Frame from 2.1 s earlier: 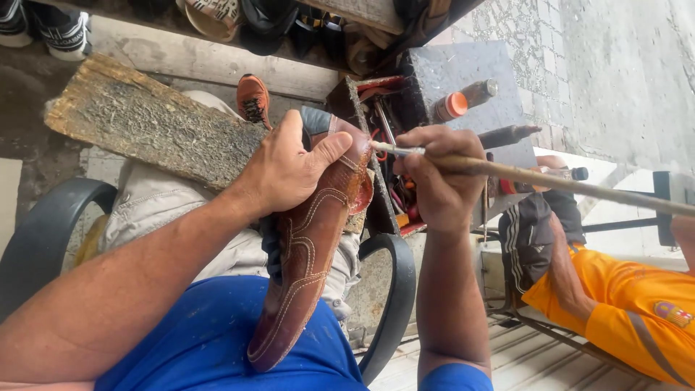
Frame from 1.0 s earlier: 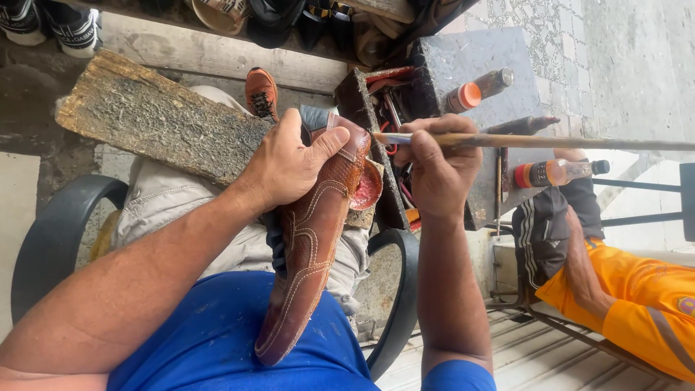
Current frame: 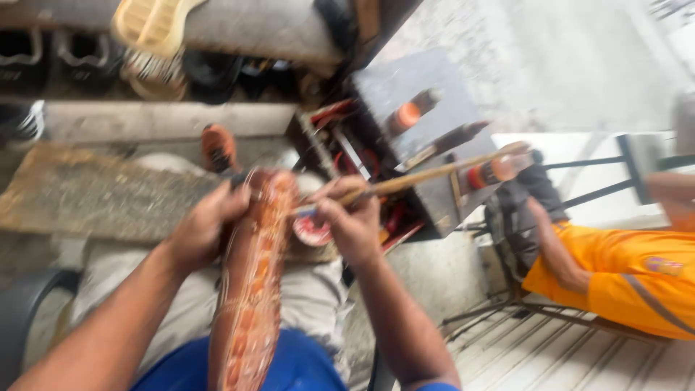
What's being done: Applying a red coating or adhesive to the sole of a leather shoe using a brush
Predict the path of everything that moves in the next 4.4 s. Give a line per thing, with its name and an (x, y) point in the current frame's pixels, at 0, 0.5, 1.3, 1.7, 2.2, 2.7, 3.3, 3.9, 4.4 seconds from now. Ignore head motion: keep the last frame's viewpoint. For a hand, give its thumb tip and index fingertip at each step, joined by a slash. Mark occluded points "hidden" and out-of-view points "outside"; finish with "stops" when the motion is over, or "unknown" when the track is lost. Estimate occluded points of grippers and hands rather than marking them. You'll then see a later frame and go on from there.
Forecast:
brown leather shoe: (254, 277) (217, 270) (186, 287) (189, 271) (219, 237) (242, 227) (264, 227) (259, 229) (256, 236)
long wooden-handled brush: (410, 179) (444, 228) (402, 177) (402, 201) (437, 208) (497, 167) (422, 186) (416, 216) (417, 208)
left hand: (251, 191)/(266, 186) (218, 198)/(250, 219) (154, 239)/(224, 235) (165, 223)/(210, 218) (222, 204)/(210, 187) (252, 200)/(228, 173) (275, 217)/(247, 178) (274, 217)/(248, 179) (276, 229)/(249, 185)
right hand: (318, 206)/(332, 198) (347, 217)/(354, 211) (325, 206)/(331, 205) (345, 205)/(353, 206) (379, 185)/(385, 184) (471, 162)/(467, 153) (330, 204)/(346, 196) (302, 247)/(326, 236) (317, 218)/(341, 209)

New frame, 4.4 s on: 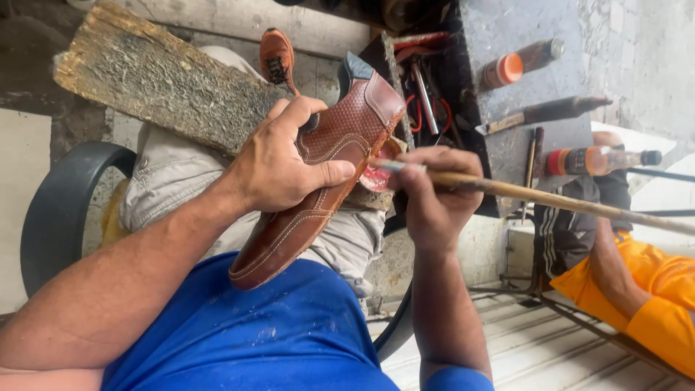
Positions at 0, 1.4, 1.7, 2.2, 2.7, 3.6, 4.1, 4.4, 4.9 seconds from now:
brown leather shoe: (324, 174) (316, 187) (314, 193) (309, 192) (307, 191) (291, 193) (298, 185) (299, 188) (311, 185)
long wooden-handled brush: (532, 195) (521, 265) (547, 274) (569, 223) (554, 238) (546, 188) (550, 201) (561, 184) (563, 154)
left hand: (350, 173)/(327, 112) (338, 186)/(323, 122) (335, 194)/(323, 129) (324, 196)/(315, 130) (323, 195)/(315, 132) (294, 159)/(304, 126) (299, 164)/(309, 126) (304, 170)/(310, 129) (324, 186)/(311, 129)
right hand: (401, 173)/(431, 170) (396, 193)/(410, 202) (417, 182)/(430, 190) (428, 166)/(450, 171) (406, 180)/(429, 183) (378, 174)/(402, 174) (400, 160)/(424, 168) (405, 152)/(430, 157) (434, 141)/(453, 140)

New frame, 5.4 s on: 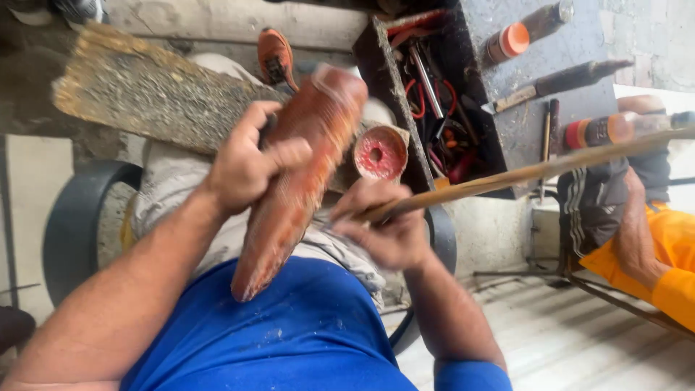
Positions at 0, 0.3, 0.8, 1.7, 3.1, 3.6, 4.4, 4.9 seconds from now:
brown leather shoe: (301, 179) (262, 175) (253, 177) (287, 147) (320, 135) (325, 140) (317, 133) (324, 141)
long wooden-handled brush: (516, 175) (517, 157) (494, 120) (480, 139) (503, 238) (523, 160) (479, 259) (516, 211)
left hand: (309, 146)/(292, 110) (261, 126)/(272, 118) (219, 136)/(276, 139) (294, 142)/(245, 70) (334, 140)/(283, 51) (342, 153)/(293, 57) (337, 128)/(282, 54) (340, 138)/(287, 56)
right hand: (340, 215)/(359, 206) (395, 152)/(399, 141) (393, 142)/(403, 141) (417, 149)/(429, 144) (358, 235)/(385, 231) (397, 188)/(416, 179) (353, 250)/(383, 242) (383, 198)/(409, 195)

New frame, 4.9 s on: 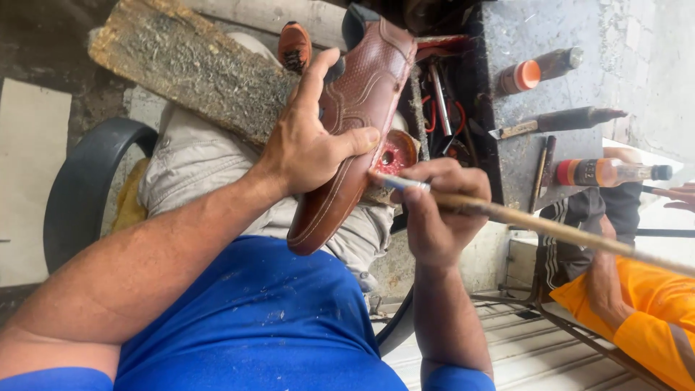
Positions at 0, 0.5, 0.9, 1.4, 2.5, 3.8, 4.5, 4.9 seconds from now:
brown leather shoe: (354, 136) (356, 153) (355, 164) (351, 164) (287, 150) (295, 152) (323, 136) (345, 134)
long wooden-handled brush: (532, 223) (568, 221) (575, 234) (549, 243) (530, 186) (494, 172) (519, 182) (521, 260)
left hand: (371, 136)/(334, 51) (368, 160)/(347, 68) (363, 171)/(354, 79) (361, 173)/(352, 85) (279, 102)/(274, 85) (270, 138)/(281, 109) (331, 126)/(296, 80) (371, 118)/(326, 75)
right hand: (409, 195)/(434, 196) (422, 184)/(448, 186) (437, 172)/(454, 181) (417, 196)/(434, 205) (414, 152)/(423, 147) (387, 166)/(391, 159) (454, 174)/(461, 163) (390, 240)/(417, 230)

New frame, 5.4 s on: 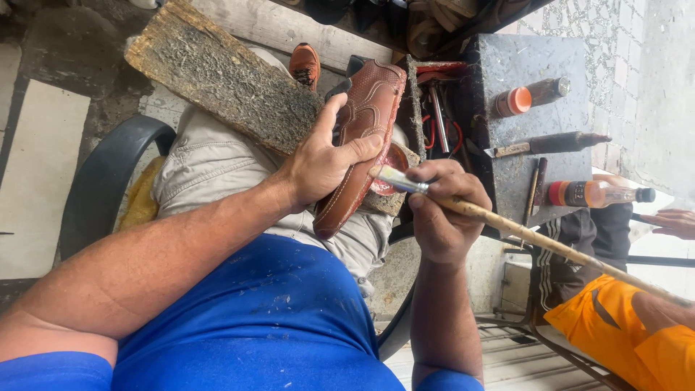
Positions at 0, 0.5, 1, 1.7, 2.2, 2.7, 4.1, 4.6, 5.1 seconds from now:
brown leather shoe: (361, 147) (357, 138) (356, 138) (373, 144) (382, 158) (374, 155) (355, 129) (356, 130) (362, 139)
long wooden-handled brush: (532, 236) (506, 237) (504, 241) (549, 193) (573, 182) (533, 179) (503, 159) (536, 239) (514, 268)
left hand: (382, 136)/(342, 94) (380, 127)/(340, 86) (377, 127)/(337, 84) (382, 155)/(358, 92) (375, 185)/(370, 112) (371, 181)/(358, 112) (371, 131)/(336, 82) (372, 122)/(340, 83) (371, 106)/(348, 88)
right hand: (414, 198)/(435, 195) (389, 229)/(412, 224) (392, 223)/(416, 218) (436, 181)/(452, 177) (462, 162)/(477, 161) (432, 182)/(443, 180) (384, 238)/(391, 236) (419, 221)/(430, 214) (379, 214)/(409, 223)

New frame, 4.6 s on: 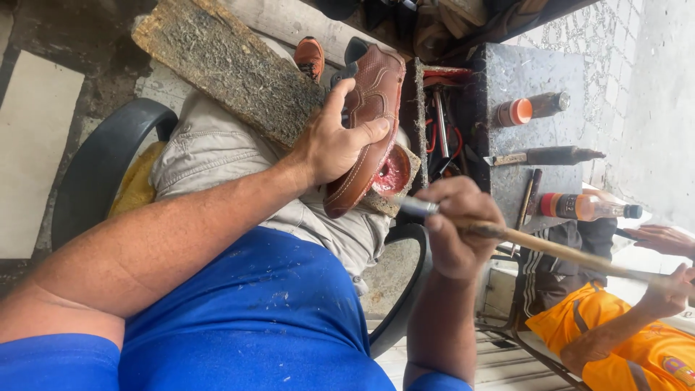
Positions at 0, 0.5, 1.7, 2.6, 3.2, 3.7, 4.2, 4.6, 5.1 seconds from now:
brown leather shoe: (367, 128) (374, 137) (324, 148) (372, 133) (372, 134) (377, 134) (379, 135) (364, 131) (361, 154)
long wooden-handled brush: (543, 247) (520, 274) (503, 232) (504, 172) (487, 194) (491, 180) (485, 155) (515, 182) (557, 189)
left hand: (385, 121)/(353, 80) (387, 105)/(362, 86) (298, 124)/(318, 111) (355, 115)/(366, 106) (355, 113)/(365, 105) (366, 113)/(372, 106) (371, 114)/(372, 106) (353, 106)/(364, 102) (333, 126)/(355, 113)
right hand: (428, 222)/(439, 216) (390, 213)/(417, 224) (347, 207)/(362, 204) (411, 166)/(421, 167) (394, 178)/(400, 172) (408, 167)/(417, 166) (411, 159)/(415, 161) (444, 172)/(452, 167) (452, 141)/(470, 147)

